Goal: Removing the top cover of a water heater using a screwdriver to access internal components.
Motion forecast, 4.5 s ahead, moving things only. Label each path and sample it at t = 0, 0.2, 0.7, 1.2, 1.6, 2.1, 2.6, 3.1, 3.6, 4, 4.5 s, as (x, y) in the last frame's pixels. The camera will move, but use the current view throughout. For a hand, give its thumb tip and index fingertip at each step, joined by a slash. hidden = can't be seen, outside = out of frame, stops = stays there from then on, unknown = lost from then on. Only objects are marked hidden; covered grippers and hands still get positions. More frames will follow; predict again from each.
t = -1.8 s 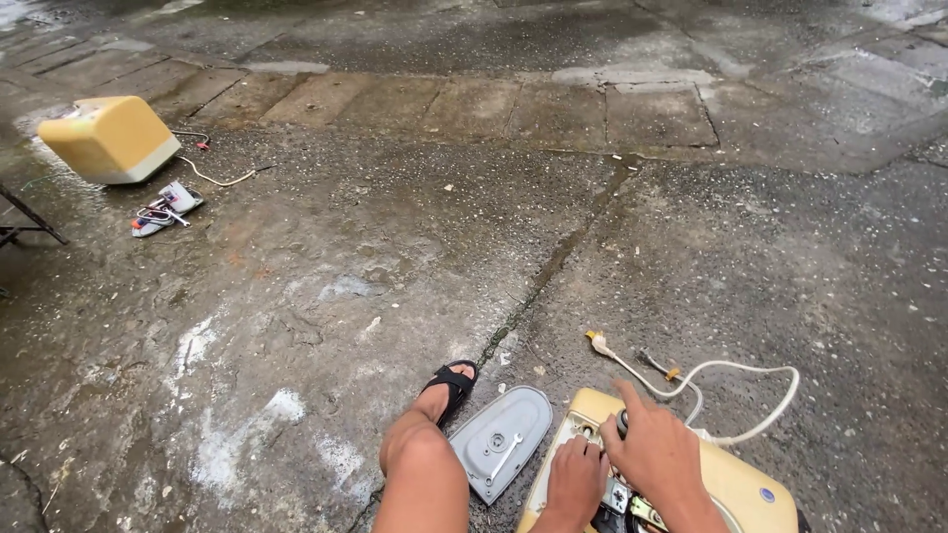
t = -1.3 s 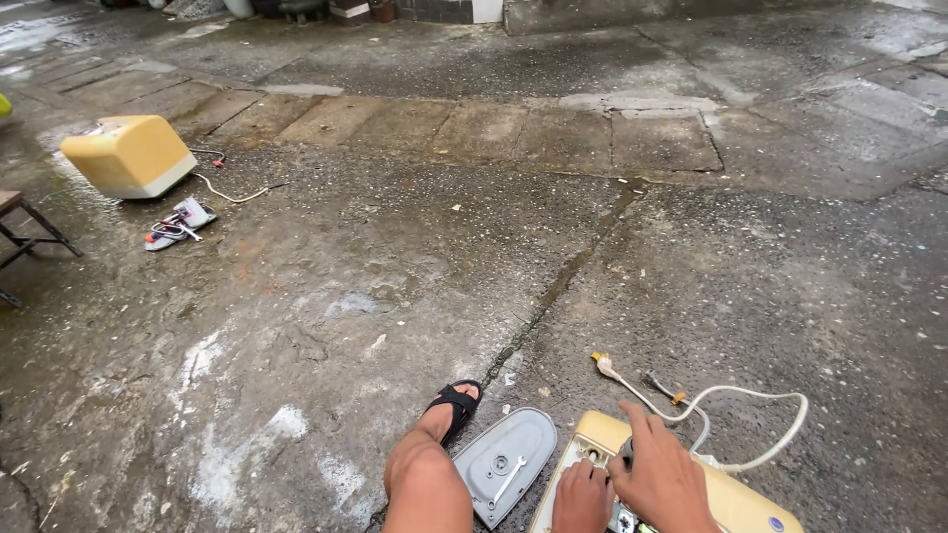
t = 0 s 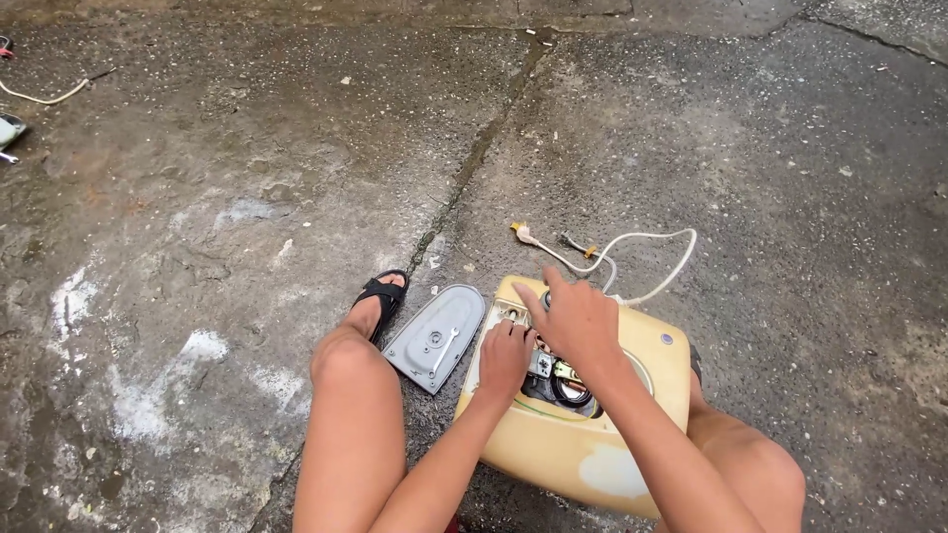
right hand: (522, 293)/(544, 285) (530, 309)/(534, 274) (531, 311)/(534, 276) (531, 298)/(538, 284) (515, 293)/(542, 284) (519, 303)/(535, 280) (518, 299)/(546, 288) (532, 302)/(543, 283) (527, 315)/(538, 287) (524, 298)/(544, 294) (524, 307)/(538, 282)

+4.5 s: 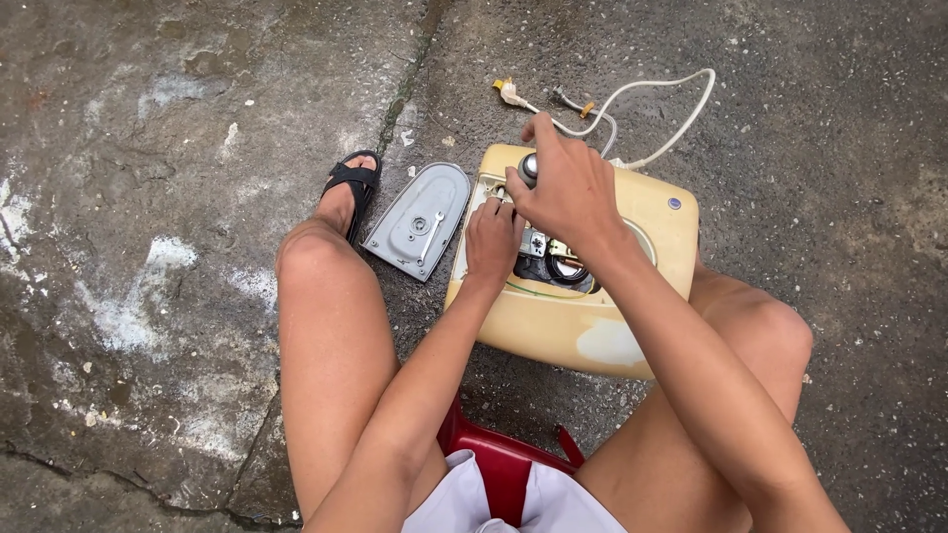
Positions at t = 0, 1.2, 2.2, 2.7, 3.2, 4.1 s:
right hand: (510, 175)/(527, 142) (531, 175)/(543, 142) (521, 177)/(550, 122) (519, 188)/(516, 126) (537, 191)/(533, 126) (529, 184)/(530, 145)

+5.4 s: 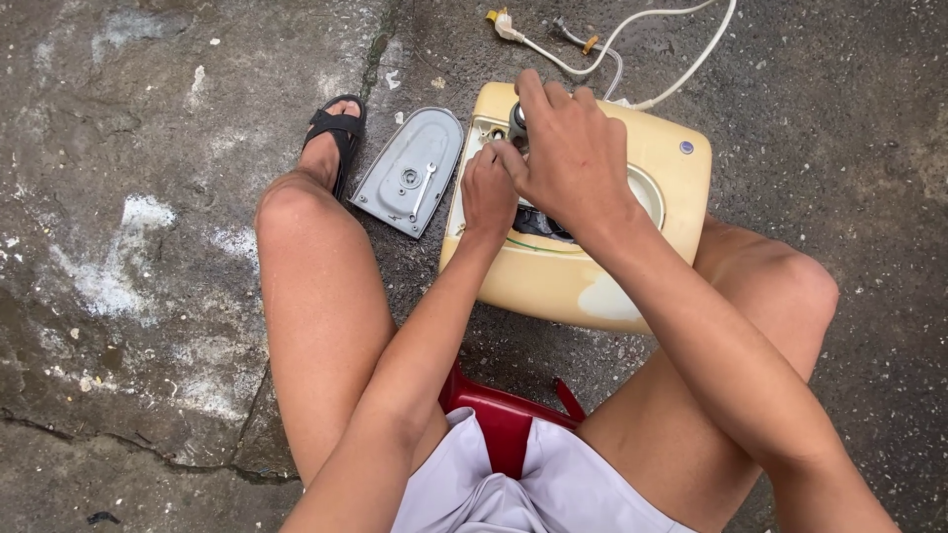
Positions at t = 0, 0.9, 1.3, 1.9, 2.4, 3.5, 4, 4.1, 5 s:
grey and black handled screwdriver: (518, 129) (529, 128) (535, 123) (530, 145) (532, 140) (536, 121) (525, 136) (531, 123) (539, 114)
left hand: (504, 160)/(506, 160) (519, 162)/(511, 156) (524, 159)/(513, 160) (517, 162)/(510, 164) (520, 160)/(512, 161) (520, 162)/(507, 154) (509, 159)/(509, 162) (520, 160)/(511, 161) (518, 155)/(508, 170)
right hand: (502, 146)/(528, 93) (533, 146)/(519, 73) (534, 122)/(529, 72) (539, 160)/(510, 88) (515, 164)/(512, 73) (492, 135)/(533, 53) (504, 138)/(537, 97) (500, 119)/(552, 96) (523, 122)/(534, 94)

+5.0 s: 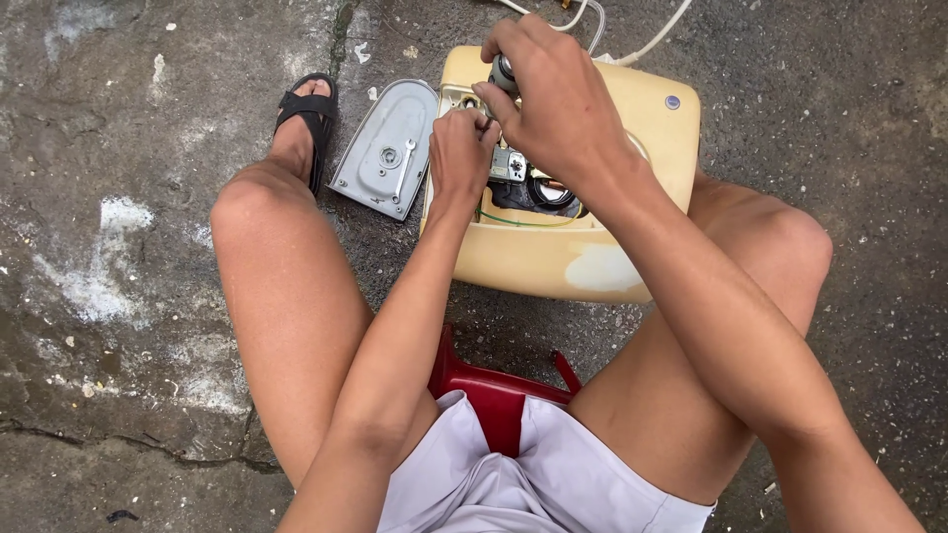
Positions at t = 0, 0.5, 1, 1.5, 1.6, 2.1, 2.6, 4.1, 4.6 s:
grey and black handled screwdriver: (501, 81) (508, 63) (446, 133) (480, 112) (500, 98) (534, 16) (534, 33) (521, 182) (502, 175)
left hand: (492, 127)/(482, 144) (469, 119)/(465, 123) (354, 133)/(366, 129) (376, 83)/(362, 72) (366, 111)/(362, 105) (364, 206)/(363, 202) (358, 191)/(362, 187) (461, 195)/(474, 191) (476, 186)/(475, 192)
right hand: (484, 92)/(491, 59) (493, 52)/(510, 30) (470, 131)/(498, 110) (482, 124)/(470, 121) (499, 109)/(475, 103) (535, 22)/(512, 12) (536, 42)/(516, 36) (524, 185)/(524, 183) (481, 177)/(492, 164)

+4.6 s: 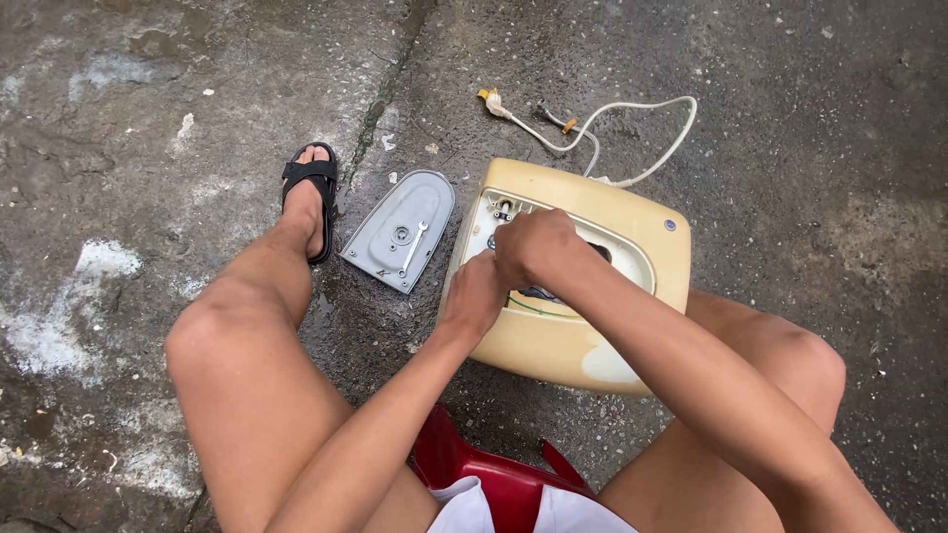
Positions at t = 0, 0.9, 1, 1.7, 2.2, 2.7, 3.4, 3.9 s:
grey and black handled screwdriver: (541, 271) (517, 255) (518, 251) (517, 267) (519, 266) (521, 265) (535, 259) (546, 243)
left hand: (500, 275)/(497, 280) (507, 287)/(503, 266) (507, 287)/(503, 267) (512, 273)/(503, 272) (508, 272)/(504, 276) (509, 271)/(504, 278) (510, 274)/(506, 279) (468, 229)/(464, 225)
right hand: (513, 269)/(520, 258) (522, 245)/(513, 188) (498, 241)/(517, 183) (502, 236)/(536, 206) (527, 243)/(532, 213) (520, 236)/(537, 201) (537, 266)/(534, 218) (540, 244)/(547, 221)

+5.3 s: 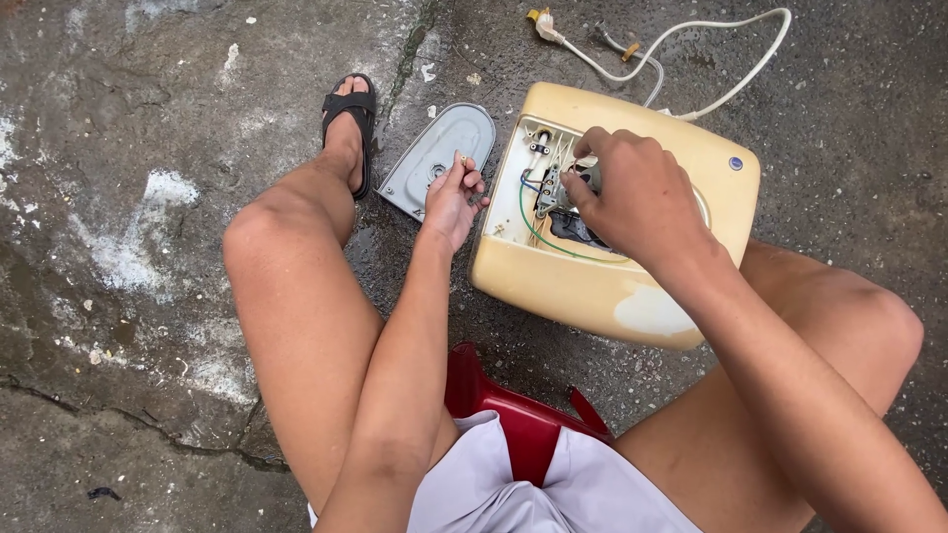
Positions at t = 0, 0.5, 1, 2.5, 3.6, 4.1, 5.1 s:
small metal nut: (465, 158) (476, 169) (462, 181) (468, 205) (497, 220) (498, 222) (505, 220)
left hand: (459, 152)/(474, 163) (466, 151)/(480, 177) (452, 173)/(470, 186) (477, 209)/(473, 201) (495, 222)/(492, 211) (491, 223)/(493, 213) (502, 227)/(502, 215)

